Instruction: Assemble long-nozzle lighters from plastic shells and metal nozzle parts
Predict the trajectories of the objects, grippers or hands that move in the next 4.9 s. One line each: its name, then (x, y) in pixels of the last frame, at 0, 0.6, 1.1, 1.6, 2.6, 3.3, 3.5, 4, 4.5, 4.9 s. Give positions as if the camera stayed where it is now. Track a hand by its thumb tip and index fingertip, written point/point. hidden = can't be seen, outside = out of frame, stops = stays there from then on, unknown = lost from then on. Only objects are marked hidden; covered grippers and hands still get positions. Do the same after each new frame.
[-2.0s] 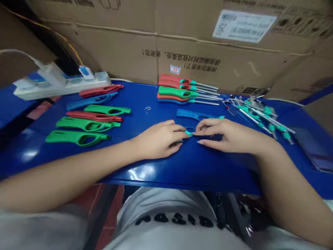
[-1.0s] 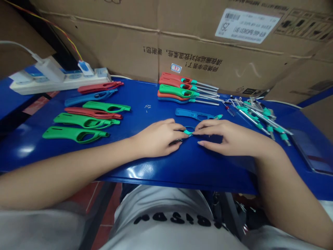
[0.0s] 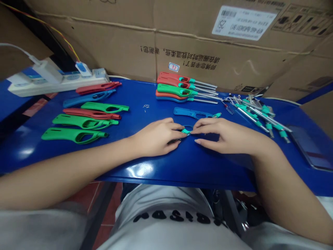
blue plastic shell half: (189, 113) (189, 113) (189, 113) (190, 113) (188, 122) stops
right hand: (198, 143)/(190, 140) (197, 143)/(190, 139) (197, 143)/(190, 139) (207, 120)/(201, 116) (201, 132)/(202, 136) (202, 131)/(201, 134) (200, 133)/(197, 137) (200, 140)/(192, 139) (201, 143)/(193, 139) (199, 142)/(193, 140)

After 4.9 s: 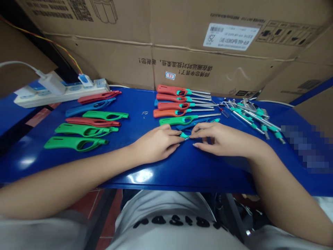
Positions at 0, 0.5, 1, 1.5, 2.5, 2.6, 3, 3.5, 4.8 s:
left hand: (179, 145)/(186, 142) (179, 144)/(186, 142) (180, 144)/(186, 141) (178, 143)/(182, 143) (174, 137)/(176, 129) stops
right hand: (196, 146)/(191, 144) (195, 146)/(190, 145) (194, 148)/(189, 143) (200, 128)/(200, 126) (202, 135)/(200, 128) (205, 140)/(204, 134) (203, 143)/(208, 143) (204, 142)/(208, 144) (193, 135)/(195, 138)

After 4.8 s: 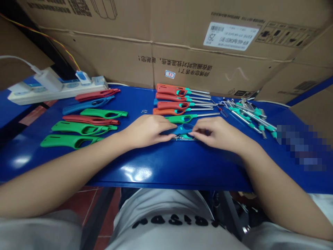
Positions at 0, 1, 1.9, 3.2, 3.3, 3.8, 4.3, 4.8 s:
blue long-nozzle lighter body: (183, 138) (180, 138) (181, 136) (178, 126) (180, 125) (181, 120) (179, 119) (178, 120)
blue plastic shell half: (181, 130) (179, 135) (180, 134) (177, 124) (178, 124) (180, 119) (177, 119) (176, 120)
left hand: (174, 136)/(176, 129) (173, 141)/(174, 133) (170, 140)/(173, 133) (175, 117)/(170, 131) (177, 117)/(171, 132) (171, 126)/(173, 119) (167, 124)/(171, 116) (170, 127)/(172, 122)
right hand: (192, 134)/(194, 137) (187, 141)/(182, 132) (192, 139)/(184, 130) (195, 128)/(186, 117) (198, 124)/(187, 119) (202, 122)/(200, 111) (206, 121)/(205, 121) (200, 122)/(198, 121)

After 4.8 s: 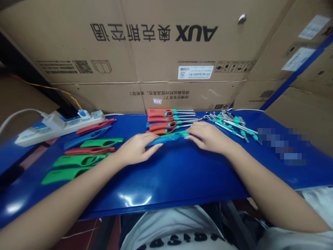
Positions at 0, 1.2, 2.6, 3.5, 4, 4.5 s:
blue long-nozzle lighter body: (169, 139) (172, 153) stops
red long-nozzle lighter: (163, 126) (163, 126) (163, 126) (163, 126) (165, 126) (162, 117)
left hand: (162, 146)/(163, 142) (155, 136)/(154, 130) (151, 111)/(152, 109) (155, 114)/(153, 110) (154, 113)/(152, 112) (152, 110)/(153, 110)
right hand: (186, 138)/(185, 137) (190, 129)/(184, 125) (178, 117)/(177, 118) (174, 117)/(173, 115) (182, 127)/(174, 125) (174, 118)/(172, 117)

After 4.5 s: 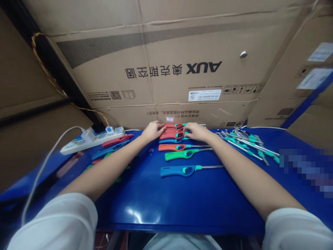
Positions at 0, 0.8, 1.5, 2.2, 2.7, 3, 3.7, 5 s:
green long-nozzle lighter: (182, 155) (182, 155) (182, 155) (182, 154) (180, 151) (176, 141) (173, 135) (173, 135)
orange long-nozzle lighter: (174, 147) (174, 147) (172, 140) stops
left hand: (165, 127)/(166, 127) (168, 134)/(170, 129) (168, 133)/(170, 128) (170, 136)/(168, 128) (172, 136)/(168, 128) (170, 133)/(167, 128) (165, 137)/(163, 130) (163, 137)/(161, 132)
right hand: (185, 135)/(184, 133) (192, 153)/(187, 145) (187, 140)/(187, 139) (190, 159)/(190, 151) (195, 151)/(191, 147) (188, 140)/(187, 138) (184, 140)/(185, 133) (187, 136)/(189, 137)

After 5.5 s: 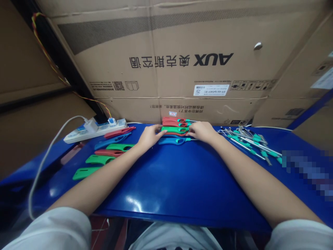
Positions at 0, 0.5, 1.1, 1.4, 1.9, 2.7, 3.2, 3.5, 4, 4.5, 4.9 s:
green plastic lighter shell: (119, 147) (119, 147) (126, 147) (125, 142) (148, 131) (173, 171) (175, 170) (175, 170) (177, 168) (177, 167) (185, 152)
green plastic lighter shell: (100, 160) (100, 160) (100, 160) (100, 160) (100, 160) (115, 169) (113, 153) (110, 150) stops
left hand: (167, 131)/(164, 127) (167, 131)/(164, 126) (129, 151)/(133, 146) (134, 144)/(136, 139) (153, 136)/(158, 128) (129, 174)/(132, 152) (119, 156)/(120, 142) (138, 151)/(138, 138) (167, 144)/(167, 138) (168, 141)/(167, 138) (180, 159)/(178, 146)
right hand: (187, 134)/(191, 134) (184, 135)/(191, 134) (198, 145)/(204, 151) (198, 145)/(204, 152) (192, 151)/(190, 148) (189, 166)/(189, 165) (188, 175)/(189, 171) (187, 176)/(190, 172) (191, 174)/(194, 171) (190, 172)/(191, 170) (198, 155)/(199, 156)

